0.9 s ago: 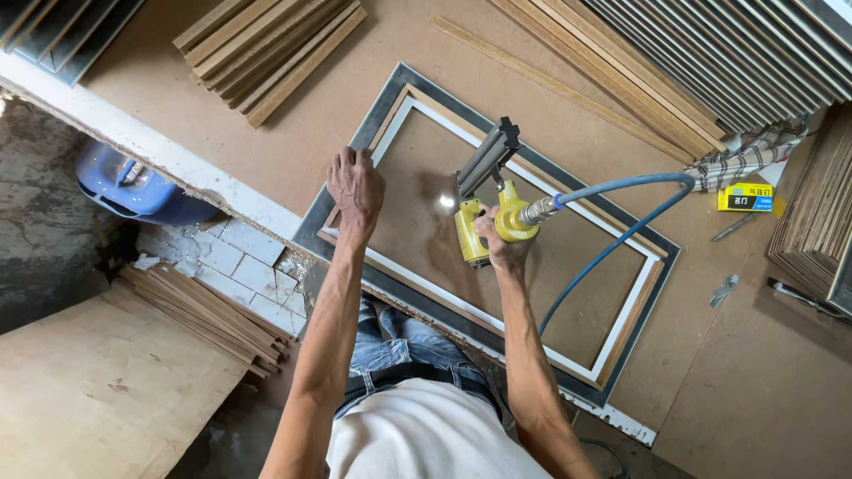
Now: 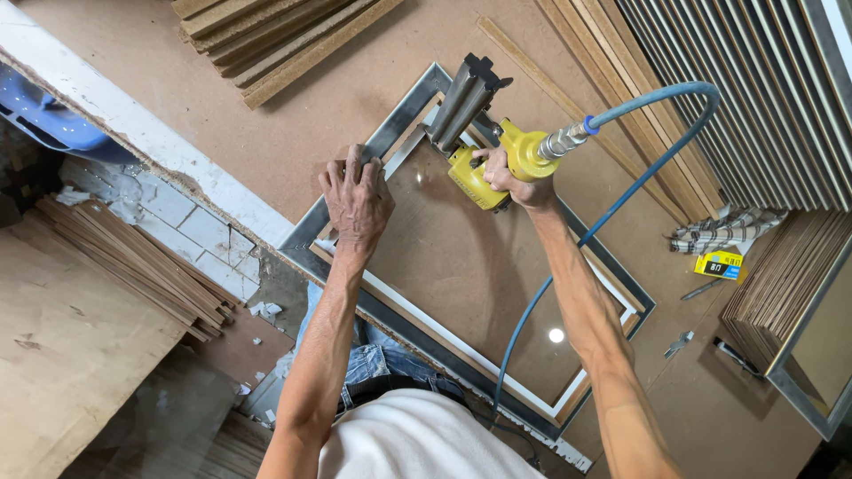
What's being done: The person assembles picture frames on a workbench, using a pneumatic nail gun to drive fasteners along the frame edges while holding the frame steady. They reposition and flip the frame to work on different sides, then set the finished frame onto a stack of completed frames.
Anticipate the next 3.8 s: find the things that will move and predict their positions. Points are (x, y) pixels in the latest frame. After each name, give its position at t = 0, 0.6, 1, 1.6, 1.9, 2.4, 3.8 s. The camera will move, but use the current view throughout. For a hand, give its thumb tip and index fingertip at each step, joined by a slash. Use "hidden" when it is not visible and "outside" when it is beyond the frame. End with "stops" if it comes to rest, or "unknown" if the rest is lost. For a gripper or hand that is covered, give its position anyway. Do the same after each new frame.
yellow pneumatic nail gun: (490, 149) (489, 146) (490, 145) (443, 209) (421, 221) (425, 219) (627, 440)
dark-edged picture frame with glass: (477, 263) (474, 261) (476, 261) (476, 262) (475, 262) (475, 263) (451, 227)
left hand: (378, 175)/(375, 161) (377, 185)/(375, 169) (376, 185)/(375, 168) (358, 208)/(352, 184) (357, 213)/(343, 200) (359, 214)/(344, 201) (334, 159)/(329, 129)
right hand: (490, 172)/(501, 178) (491, 177)/(499, 182) (493, 177)/(501, 181) (453, 237)/(463, 242) (430, 251)/(441, 256) (434, 250)/(442, 254) (498, 412)/(472, 398)

